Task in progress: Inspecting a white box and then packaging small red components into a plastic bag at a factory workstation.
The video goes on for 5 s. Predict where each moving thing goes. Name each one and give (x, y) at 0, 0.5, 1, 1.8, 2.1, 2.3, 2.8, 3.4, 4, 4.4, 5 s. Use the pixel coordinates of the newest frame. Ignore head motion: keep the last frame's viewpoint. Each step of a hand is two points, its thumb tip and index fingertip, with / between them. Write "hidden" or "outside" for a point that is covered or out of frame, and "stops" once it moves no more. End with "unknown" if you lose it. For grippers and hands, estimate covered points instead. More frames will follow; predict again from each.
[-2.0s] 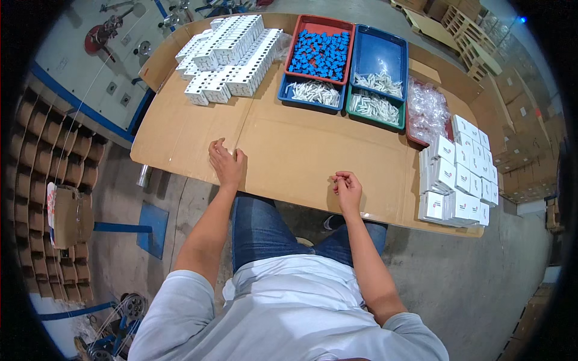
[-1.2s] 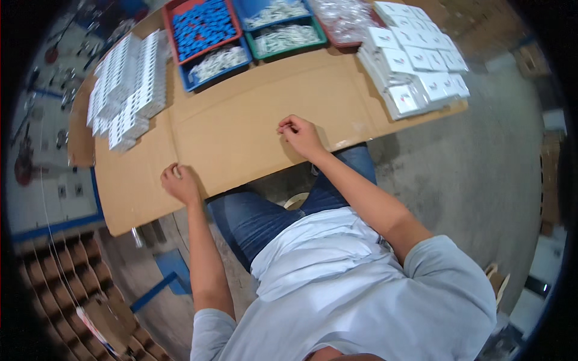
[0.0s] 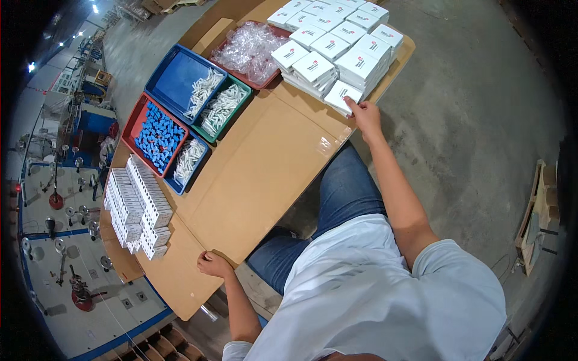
white plastic box with logo: (343, 96) (347, 101) (326, 105) (293, 152) (280, 193) (266, 204) (244, 214) (245, 213) (247, 222) (242, 228) (238, 226)
left hand: (206, 254)/(204, 254) (205, 252)/(202, 253) (291, 207)/(286, 197) (307, 213)/(262, 180) (312, 205)/(255, 176) (294, 214)/(244, 184) (225, 203)/(260, 189) (241, 201)/(263, 190) (262, 208)/(246, 191) (270, 216)/(236, 198) (238, 210)/(258, 193)
right hand: (344, 98)/(352, 109) (359, 102)/(355, 115) (342, 100)/(333, 111) (314, 134)/(305, 151) (301, 166)/(290, 178) (301, 174)/(295, 190) (278, 216)/(257, 199) (270, 213)/(262, 198) (280, 230)/(248, 196) (283, 236)/(248, 205) (258, 235)/(236, 203)

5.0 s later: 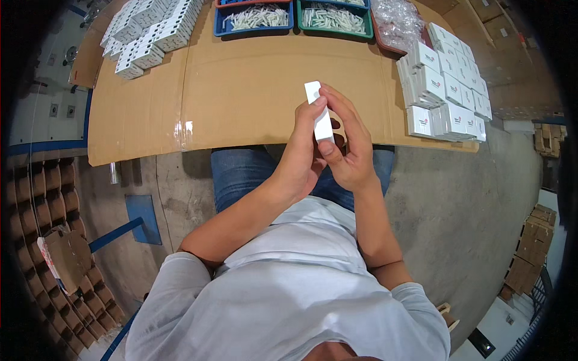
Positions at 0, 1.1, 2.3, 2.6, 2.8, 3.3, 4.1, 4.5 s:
white plastic box with logo: (320, 114) (318, 120) (312, 125) (306, 124) (296, 119) (313, 117) (310, 111) (309, 111)
left hand: (317, 100)/(332, 107) (316, 119)/(322, 111) (308, 121)/(312, 113) (296, 109)/(315, 110) (286, 103)/(304, 103) (281, 90)/(314, 106) (276, 95)/(334, 118) (276, 95)/(331, 118)
right hand: (318, 143)/(324, 92) (326, 150)/(320, 99) (328, 149)/(311, 108) (341, 142)/(312, 98) (357, 108)/(342, 115) (346, 115)/(335, 119) (325, 132)/(336, 115) (325, 130)/(336, 114)

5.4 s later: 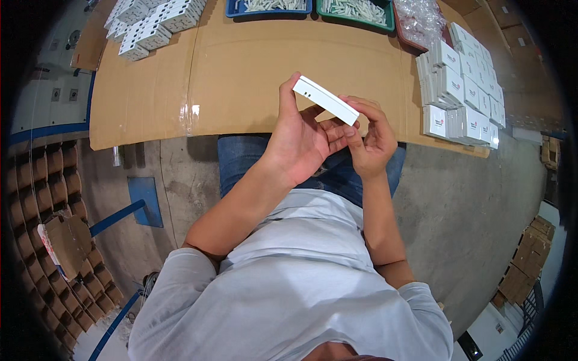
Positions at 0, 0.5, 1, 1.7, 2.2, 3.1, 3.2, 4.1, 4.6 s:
white plastic box with logo: (326, 100) (324, 101) (329, 100) (351, 116) (355, 112) (344, 107) (344, 107) (348, 110) (348, 112)
left hand: (290, 75)/(345, 99) (299, 74)/(331, 92) (324, 87)/(330, 81) (365, 148)/(349, 82) (353, 153)/(344, 68) (347, 111)/(336, 89) (348, 112)/(337, 89) (346, 116)/(354, 104) (347, 117)/(355, 105)
right hand: (343, 124)/(350, 105) (358, 135)/(347, 107) (365, 129)/(348, 110) (383, 132)/(362, 113) (352, 149)/(362, 94) (337, 148)/(347, 90) (337, 147)/(347, 89) (351, 142)/(345, 94) (356, 142)/(345, 97)

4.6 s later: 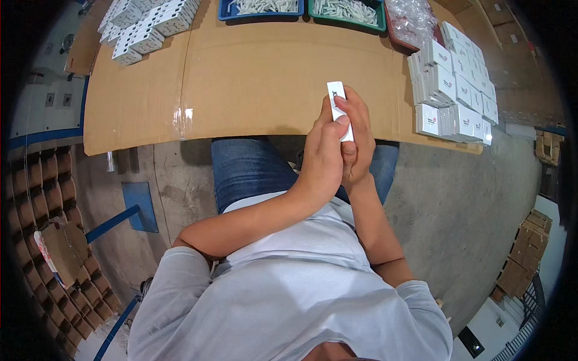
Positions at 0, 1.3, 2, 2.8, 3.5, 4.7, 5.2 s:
white plastic box with logo: (340, 112) (336, 105) (320, 99) (320, 107) (322, 107) (320, 109) (319, 110)
left hand: (339, 117)/(347, 105) (334, 112)/(340, 106) (309, 86)/(319, 83) (312, 92)/(329, 103) (316, 96)/(334, 104) (314, 102)/(330, 107) (312, 103)/(330, 108)
right hand: (348, 142)/(337, 97) (347, 131)/(333, 92) (333, 135)/(337, 80) (322, 125)/(323, 87) (329, 121)/(322, 91) (333, 121)/(321, 92) (335, 122)/(321, 93)

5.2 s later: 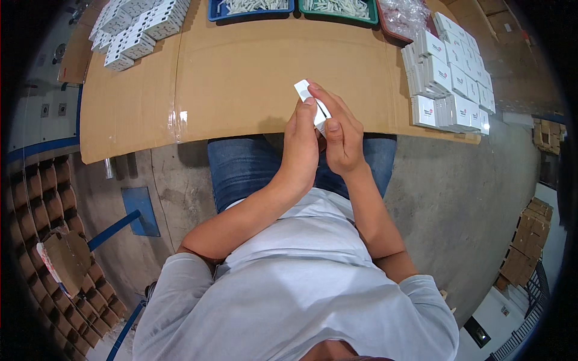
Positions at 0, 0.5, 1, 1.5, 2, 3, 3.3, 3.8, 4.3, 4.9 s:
white plastic box with logo: (313, 106) (329, 108) (326, 106) (320, 101) (326, 102) (329, 105) (331, 104) (338, 102) (326, 105) (319, 109)
left hand: (306, 100)/(325, 104) (337, 133)/(305, 68) (323, 105)/(325, 93) (320, 108)/(319, 85) (326, 107)/(322, 89) (330, 110)/(322, 90) (333, 108)/(332, 91) (338, 104)/(328, 84) (344, 130)/(312, 65) (326, 130)/(310, 76)
right hand: (330, 118)/(315, 89) (341, 112)/(334, 75) (317, 145)/(327, 85) (313, 139)/(322, 84) (327, 132)/(323, 86) (340, 132)/(327, 92) (345, 129)/(330, 91) (359, 129)/(339, 83) (350, 108)/(331, 76) (319, 114)/(323, 77)

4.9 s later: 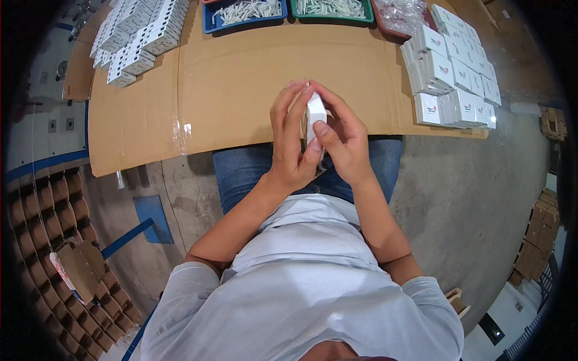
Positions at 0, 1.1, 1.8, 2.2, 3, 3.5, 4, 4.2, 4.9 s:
white plastic box with logo: (314, 117) (293, 147) (301, 149) (303, 147) (286, 123) (289, 112) (298, 107) (292, 105) (292, 122)
left hand: (322, 139)/(303, 85) (307, 194)/(296, 124) (310, 198)/(304, 126) (311, 193)/(305, 124) (270, 141)/(275, 80) (267, 102)/(276, 68) (291, 106)/(284, 73) (268, 93)/(287, 78) (246, 92)/(278, 102)
right hand: (314, 123)/(317, 84) (307, 137)/(289, 105) (318, 138)/(294, 110) (321, 134)/(296, 109) (321, 120)/(305, 94) (297, 143)/(301, 96) (306, 151)/(313, 93) (302, 144)/(310, 93) (292, 149)/(305, 118)

